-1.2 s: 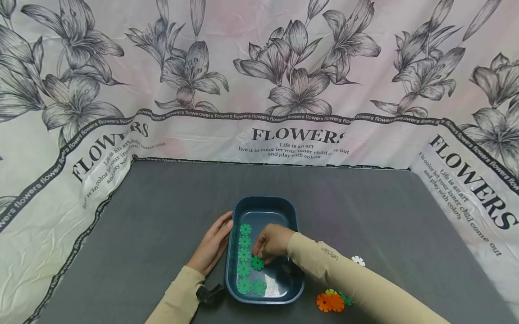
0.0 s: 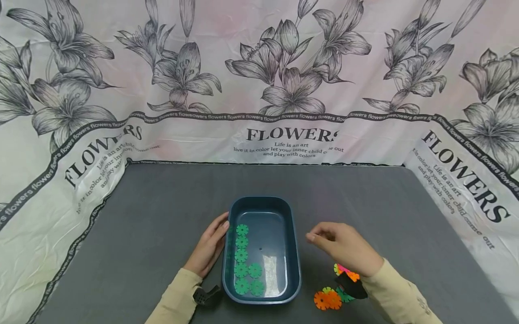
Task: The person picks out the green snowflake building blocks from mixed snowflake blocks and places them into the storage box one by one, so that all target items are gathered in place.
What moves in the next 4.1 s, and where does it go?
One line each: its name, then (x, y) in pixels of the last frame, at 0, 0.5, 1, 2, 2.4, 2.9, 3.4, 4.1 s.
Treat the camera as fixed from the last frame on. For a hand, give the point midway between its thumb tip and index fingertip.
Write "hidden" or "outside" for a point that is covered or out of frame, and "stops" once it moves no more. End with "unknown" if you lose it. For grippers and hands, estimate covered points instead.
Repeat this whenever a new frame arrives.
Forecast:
green snowflake block: (343, 294) (343, 294) (343, 289) (335, 270) (305, 245) (264, 239) (255, 248) (252, 254)
blue snowflake block: hidden (347, 285) (375, 280) stops
right hand: (309, 241) (347, 286) (342, 291) (338, 263) (311, 239) (269, 232) (260, 240) (259, 246)

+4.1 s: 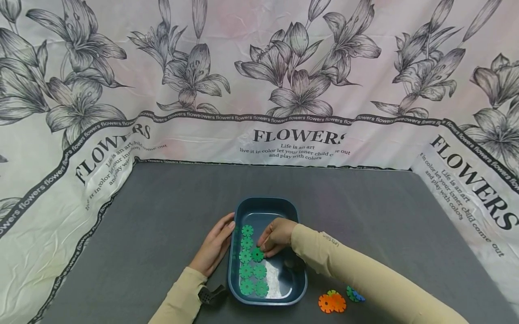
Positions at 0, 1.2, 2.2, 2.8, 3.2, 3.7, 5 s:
green snowflake block: (351, 293) (351, 293) (350, 288) (352, 287) (351, 276) (324, 235) (261, 239)
right hand: (264, 247) (346, 257) (350, 288) (350, 287) (352, 267) (328, 228) (264, 231)

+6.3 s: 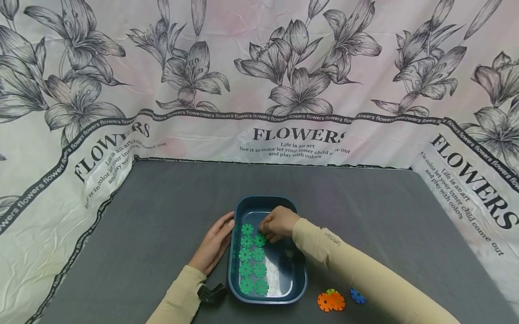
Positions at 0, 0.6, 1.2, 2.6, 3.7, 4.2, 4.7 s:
green snowflake block: (366, 288) (366, 288) (366, 288) (366, 285) (353, 254) (299, 216) (270, 218)
orange snowflake block: (364, 276) (364, 276) (364, 276) (360, 276) (347, 280) stops
right hand: (265, 228) (326, 241) (376, 272) (366, 283) (355, 250) (306, 210) (276, 211)

